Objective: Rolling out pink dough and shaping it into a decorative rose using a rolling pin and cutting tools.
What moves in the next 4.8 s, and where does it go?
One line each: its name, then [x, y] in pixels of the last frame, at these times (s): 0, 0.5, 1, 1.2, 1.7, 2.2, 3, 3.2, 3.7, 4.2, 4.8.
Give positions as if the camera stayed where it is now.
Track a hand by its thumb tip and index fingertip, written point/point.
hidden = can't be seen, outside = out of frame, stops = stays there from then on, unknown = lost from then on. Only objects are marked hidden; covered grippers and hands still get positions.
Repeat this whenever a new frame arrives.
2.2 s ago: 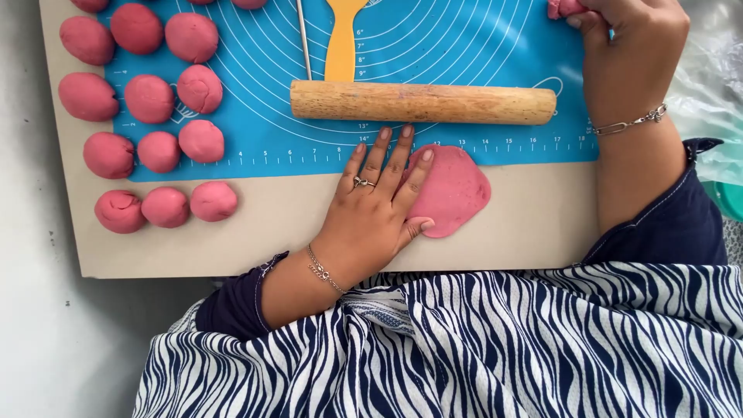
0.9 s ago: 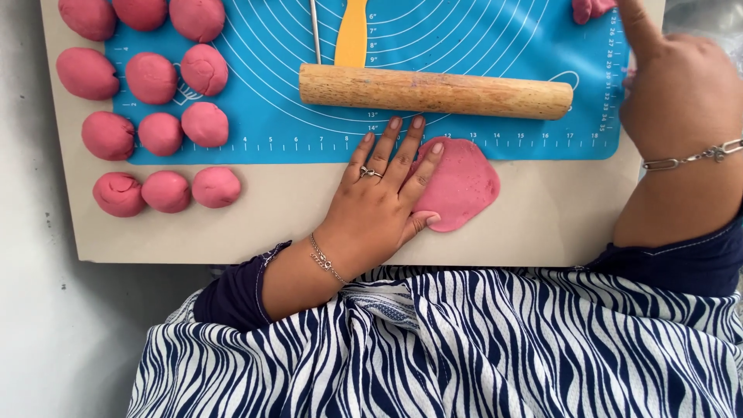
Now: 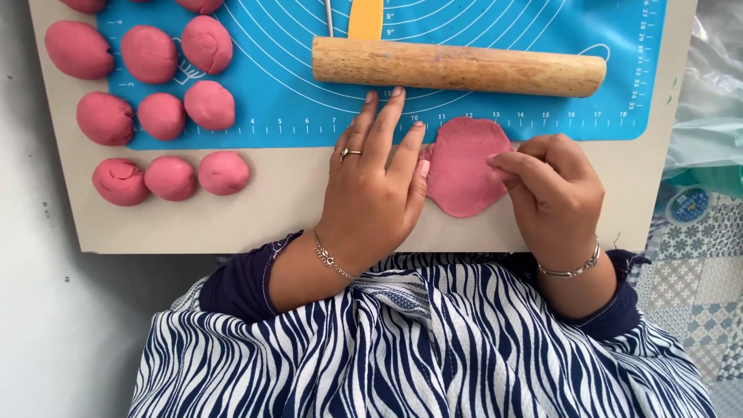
wooden rolling pin: [459, 67] [459, 67] [459, 67] [459, 67] [459, 67] [459, 67] [514, 15] stops
flattened pink dough disc: [467, 166] [467, 166] [467, 166] [467, 166] [467, 166] [467, 166] [476, 173] [484, 177] [452, 132] [428, 110] [426, 106]
tiny pink dough piece: [497, 173] [479, 172] [475, 165] [475, 165] [475, 165] [475, 165] [472, 168] [464, 160] [444, 137] [425, 109] [426, 103]
left hand: [424, 160]/[422, 126] [427, 162]/[424, 132] [409, 160]/[417, 129] [396, 158]/[409, 136] [425, 169]/[432, 154] [434, 173]/[433, 160] [443, 154]/[459, 151] [473, 144]/[462, 164] [424, 100]/[424, 97] [390, 86]/[385, 66] [426, 136]/[418, 42]
right hand: [499, 160]/[496, 158] [490, 159]/[483, 167] [535, 172]/[490, 165] [513, 176]/[467, 173] [512, 184]/[467, 167] [530, 122]/[551, 71] [553, 46]/outside [505, 145]/[500, 108] [477, 106]/[478, 106] [544, 70]/[536, 58] unknown

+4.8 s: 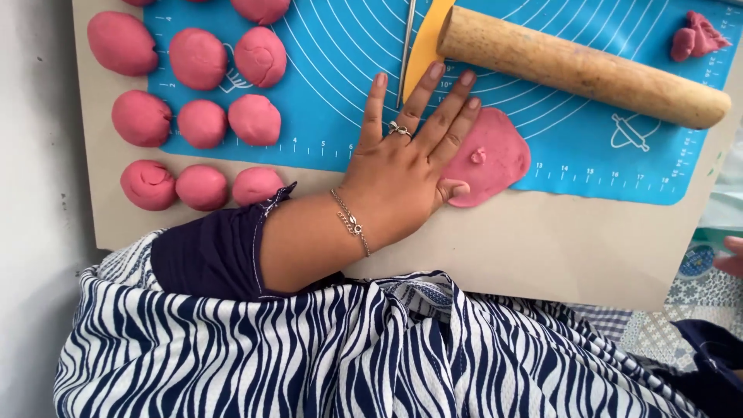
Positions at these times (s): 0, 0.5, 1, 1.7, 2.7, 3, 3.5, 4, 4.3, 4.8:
wooden rolling pin: [583, 70] [599, 47] [614, 48] [594, 83] [521, 183] [513, 178] [508, 177] [502, 156] [514, 142] [518, 164]
tiny pink dough piece: [477, 157] [477, 157] [477, 157] [503, 157] [380, 144] [370, 132] stops
left hand: [472, 188]/[481, 99] [480, 179]/[510, 118] [477, 186]/[478, 91] [491, 152]/[497, 160] [374, 141]/[366, 139] [388, 203]/[392, 159] [393, 222]/[380, 159] [404, 228]/[397, 163] [520, 231]/[516, 138] [541, 233]/[563, 153]

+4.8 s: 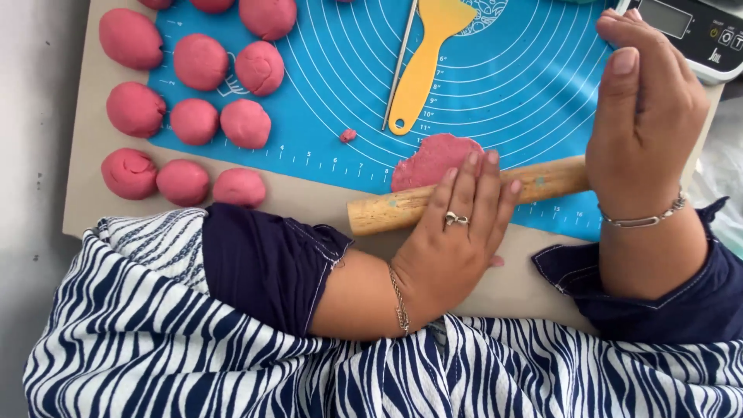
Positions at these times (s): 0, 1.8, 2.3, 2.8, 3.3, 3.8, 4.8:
wooden rolling pin: [488, 193] [468, 190] [477, 200] [472, 210] [472, 206] [475, 192] [480, 187]
left hand: [502, 256]/[521, 177] [495, 211]/[487, 138] [502, 239]/[493, 152] [498, 277]/[484, 173] [499, 279]/[486, 166] [508, 245]/[483, 138] [504, 220]/[502, 141]
right hand: [629, 53]/[603, 25] [694, 31]/[692, 57] [614, 59]/[635, 37] [608, 64]/[626, 74] [606, 65]/[628, 71] [607, 64]/[628, 73] [602, 49]/[622, 57]

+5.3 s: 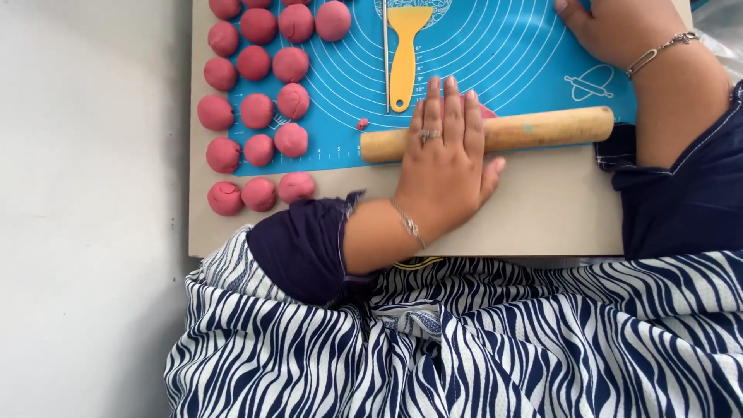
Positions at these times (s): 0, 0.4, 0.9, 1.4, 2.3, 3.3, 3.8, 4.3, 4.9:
wooden rolling pin: [486, 135] [489, 121] [492, 102] [495, 103] [497, 115] [496, 120] [494, 121] [497, 113] [492, 122]
left hand: [503, 158]/[473, 92] [477, 123]/[466, 78] [430, 86]/[406, 56] [428, 87]/[404, 55] [435, 100]/[404, 58] [443, 113]/[414, 67] [444, 112]/[418, 74] [446, 103]/[420, 64] [448, 118]/[420, 75]

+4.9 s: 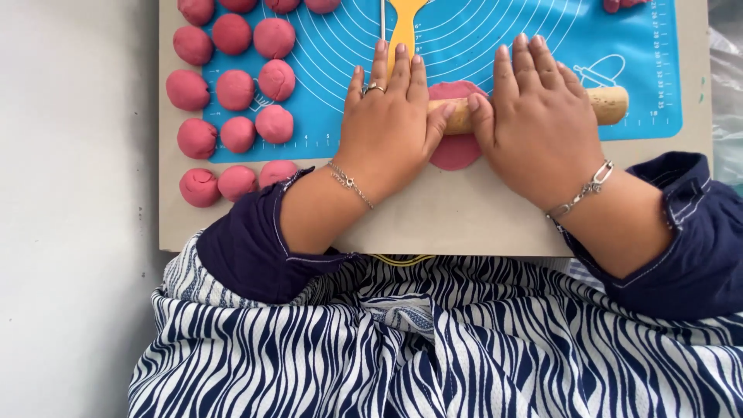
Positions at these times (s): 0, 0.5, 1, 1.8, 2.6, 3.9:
wooden rolling pin: [495, 113] [494, 108] [495, 103] [496, 110] [499, 100] [513, 102]
left hand: [447, 106]/[418, 57] [446, 98]/[418, 50] [449, 88]/[421, 43] [454, 104]/[420, 56] [449, 83]/[421, 40] [454, 59]/[418, 20]
right hand: [476, 100]/[502, 48] [474, 89]/[495, 43] [476, 79]/[490, 37] [476, 93]/[493, 52] [475, 73]/[488, 31] [551, 36]/outside

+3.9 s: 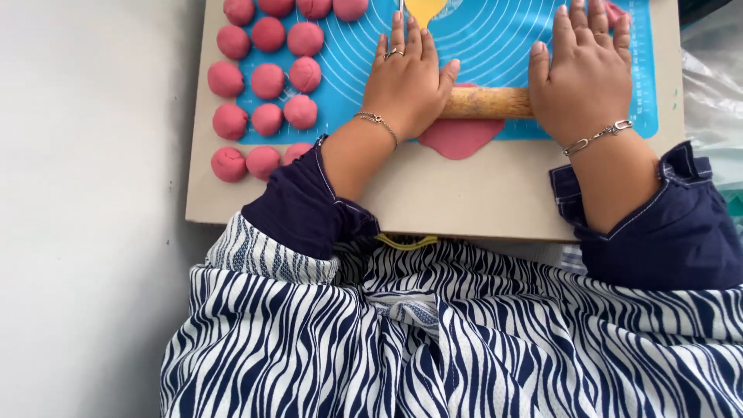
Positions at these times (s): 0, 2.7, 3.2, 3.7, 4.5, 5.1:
wooden rolling pin: [505, 102] hidden [477, 148] [542, 86] [544, 69] [544, 69]

